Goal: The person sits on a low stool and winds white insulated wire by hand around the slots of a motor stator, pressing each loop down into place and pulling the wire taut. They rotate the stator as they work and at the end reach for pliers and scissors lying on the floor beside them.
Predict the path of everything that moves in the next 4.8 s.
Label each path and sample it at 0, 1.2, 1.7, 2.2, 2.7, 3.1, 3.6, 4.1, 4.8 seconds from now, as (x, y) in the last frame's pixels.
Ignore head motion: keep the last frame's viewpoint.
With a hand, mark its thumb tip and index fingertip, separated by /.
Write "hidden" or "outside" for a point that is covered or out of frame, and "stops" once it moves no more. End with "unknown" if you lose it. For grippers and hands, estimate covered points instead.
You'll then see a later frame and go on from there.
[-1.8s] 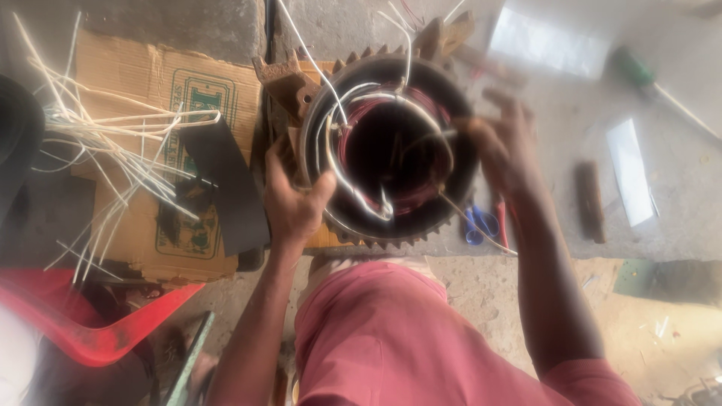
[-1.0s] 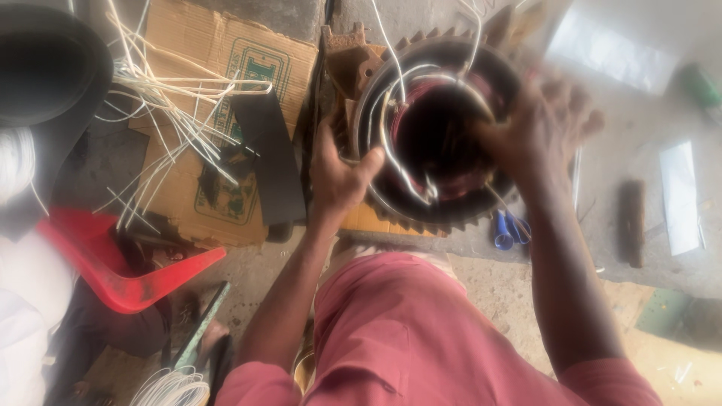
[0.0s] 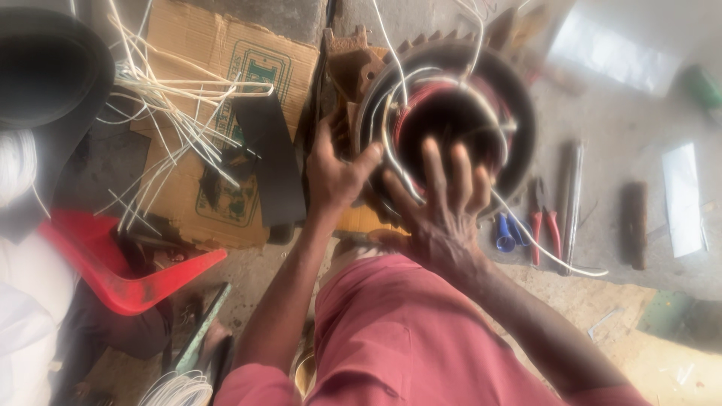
right hand: (372, 234)/(395, 175) (370, 216)/(390, 153) (439, 131)/(440, 85) (553, 98)/(544, 82) (450, 157)/(461, 143) (377, 209)/(386, 159) (376, 207)/(388, 166) (398, 158)/(408, 112) (528, 113)/(510, 116)

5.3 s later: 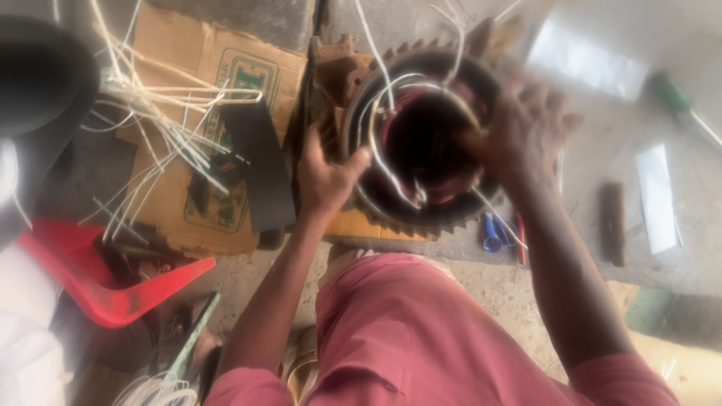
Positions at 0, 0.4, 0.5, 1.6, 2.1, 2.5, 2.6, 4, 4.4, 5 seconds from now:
finned metal motor stator: (426, 140) (433, 138) (432, 138) (412, 148) (415, 146) (419, 139) (420, 137) (408, 137) (412, 137) (417, 131)
left hand: (363, 152)/(334, 117) (365, 151)/(333, 115) (364, 153)/(333, 116) (428, 90)/(405, 74) (431, 85)/(394, 77) (435, 76)/(413, 74) (435, 76)/(415, 74) (426, 79)/(396, 67) (430, 79)/(400, 66) (431, 66)/(410, 53)
right hand: (470, 140)/(498, 98) (448, 134)/(480, 82) (423, 158)/(431, 105) (475, 120)/(442, 99) (531, 151)/(482, 139) (436, 223)/(460, 162) (431, 227)/(456, 165) (462, 152)/(453, 138) (488, 126)/(493, 119) (469, 208)/(467, 194)

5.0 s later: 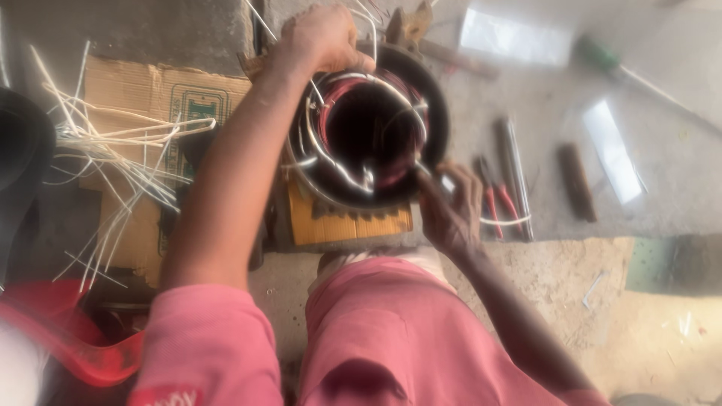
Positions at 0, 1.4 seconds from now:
finned metal motor stator: (368, 129) (344, 111)
white insulated lead wire: (460, 203) (426, 188)
left hand: (367, 66)/(346, 58) (482, 195)/(468, 192)
right hand: (430, 189)/(424, 176) (490, 174)/(494, 178)

